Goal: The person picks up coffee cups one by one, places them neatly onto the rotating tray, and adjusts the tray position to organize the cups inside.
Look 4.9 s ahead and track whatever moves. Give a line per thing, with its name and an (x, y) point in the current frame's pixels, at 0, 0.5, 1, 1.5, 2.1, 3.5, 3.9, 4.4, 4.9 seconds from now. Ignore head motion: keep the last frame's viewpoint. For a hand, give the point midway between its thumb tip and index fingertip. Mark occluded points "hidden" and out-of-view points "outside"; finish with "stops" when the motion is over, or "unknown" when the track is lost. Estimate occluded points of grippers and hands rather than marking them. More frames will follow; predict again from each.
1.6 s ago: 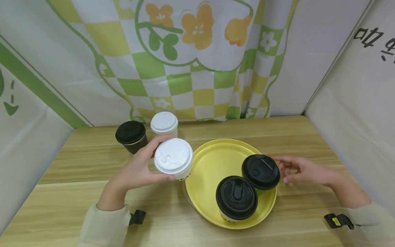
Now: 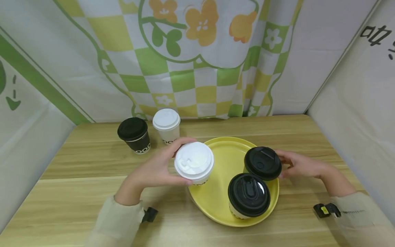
white cup with white lid: (195, 164) (207, 174) (211, 179) (213, 183) stops
left hand: (190, 161) (201, 170) (206, 176) (207, 180) (208, 182) (171, 151) (149, 135) (124, 123) (122, 127)
right hand: (263, 163) (262, 162) (262, 162) (262, 161) (262, 159) (267, 171) stops

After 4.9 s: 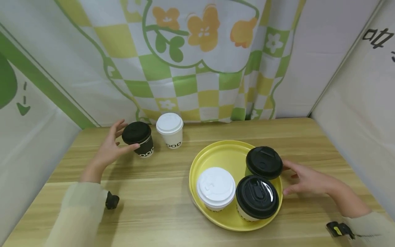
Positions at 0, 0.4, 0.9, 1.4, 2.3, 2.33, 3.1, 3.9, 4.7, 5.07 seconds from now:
white cup with white lid: (216, 189) (216, 189) (216, 189) (216, 189) (219, 192) (219, 192) (222, 194) (222, 194) (226, 196) (227, 197)
black cup with black lid: (139, 139) (138, 139) (139, 139) (138, 140) (140, 146) (140, 145) (146, 147) (148, 149) (150, 150) (151, 152)
green cup with black lid: (263, 166) (263, 166) (263, 166) (263, 166) (261, 163) (261, 163) (260, 161) (260, 161) (258, 158) (257, 157)
cream cup with black lid: (256, 198) (256, 198) (256, 198) (256, 198) (259, 197) (259, 197) (262, 195) (262, 195) (265, 193) (266, 191)
left hand: (127, 131) (129, 132) (131, 132) (130, 133) (133, 140) (133, 140) (138, 142) (141, 144) (142, 145) (144, 146)
right hand: (269, 176) (268, 175) (268, 175) (270, 175) (268, 172) (268, 171) (268, 166) (273, 176) (270, 173) (270, 171)

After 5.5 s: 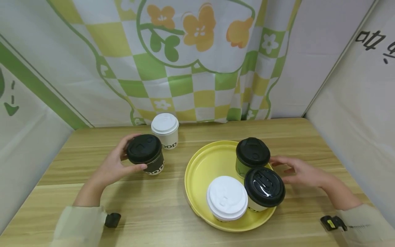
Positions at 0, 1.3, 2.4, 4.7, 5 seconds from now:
white cup with white lid: (227, 199) (237, 201) (239, 200) (256, 195) (256, 195)
black cup with black lid: (146, 154) (147, 156) (149, 157) (160, 156) (168, 155)
green cup with black lid: (251, 156) (245, 153) (244, 152) (231, 149) (231, 149)
cream cup with black lid: (264, 189) (266, 181) (266, 179) (262, 162) (262, 162)
left hand: (140, 148) (141, 150) (143, 152) (153, 153) (161, 153)
right hand: (264, 168) (264, 159) (271, 180) unknown

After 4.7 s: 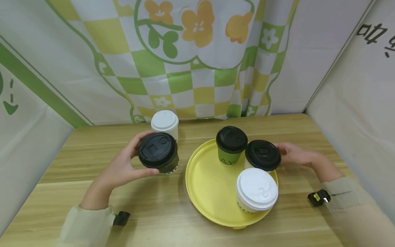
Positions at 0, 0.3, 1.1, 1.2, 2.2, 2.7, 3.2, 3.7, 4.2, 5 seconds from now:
black cup with black lid: (160, 154) (168, 153) (199, 167) (201, 168) (213, 185) stops
left hand: (153, 150) (161, 150) (193, 165) (194, 165) (206, 182) (206, 182) (203, 179) (162, 128) (154, 118) (158, 122)

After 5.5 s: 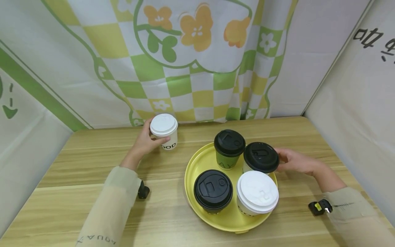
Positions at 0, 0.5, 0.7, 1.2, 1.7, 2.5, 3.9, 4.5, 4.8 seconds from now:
white cup with white lid: (257, 193) (257, 193) (257, 193) (257, 193) (258, 193) (260, 190) (262, 187) (263, 184) (264, 180)
black cup with black lid: (214, 191) (214, 191) (214, 191) (214, 191) (214, 191) (218, 194) (221, 196) (226, 197) (231, 199)
white cup with white lid: (165, 132) (164, 132) (163, 133) (160, 136) (161, 144) (163, 149) (158, 153) stops
green cup with black lid: (229, 149) (229, 149) (229, 149) (229, 149) (228, 149) (226, 149) (223, 149) (221, 150) (218, 151)
cream cup with black lid: (260, 161) (260, 161) (260, 161) (260, 161) (260, 159) (258, 157) (255, 154) (253, 153) (249, 151)
left hand: (158, 127) (157, 128) (157, 129) (154, 133) (155, 140) (156, 145) (152, 150) stops

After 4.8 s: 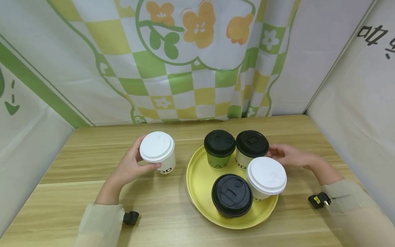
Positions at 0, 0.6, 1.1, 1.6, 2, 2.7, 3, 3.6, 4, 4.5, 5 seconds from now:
white cup with white lid: (265, 178) (266, 175) (266, 174) (266, 174) (266, 172) (266, 170) stops
black cup with black lid: (232, 196) (237, 197) (237, 197) (237, 197) (239, 197) (242, 196) stops
white cup with white lid: (159, 152) (158, 153) (159, 152) (159, 153) (159, 153) (164, 156) (168, 158) (186, 167) (200, 174) (207, 182) (207, 183)
cream cup with black lid: (251, 149) (247, 147) (246, 147) (246, 147) (245, 146) (243, 145) stops
left hand: (153, 149) (152, 149) (154, 149) (153, 150) (153, 150) (157, 154) (162, 157) (180, 165) (193, 172) (200, 179) (200, 181)
right hand: (258, 155) (257, 151) (269, 166) (264, 169) stops

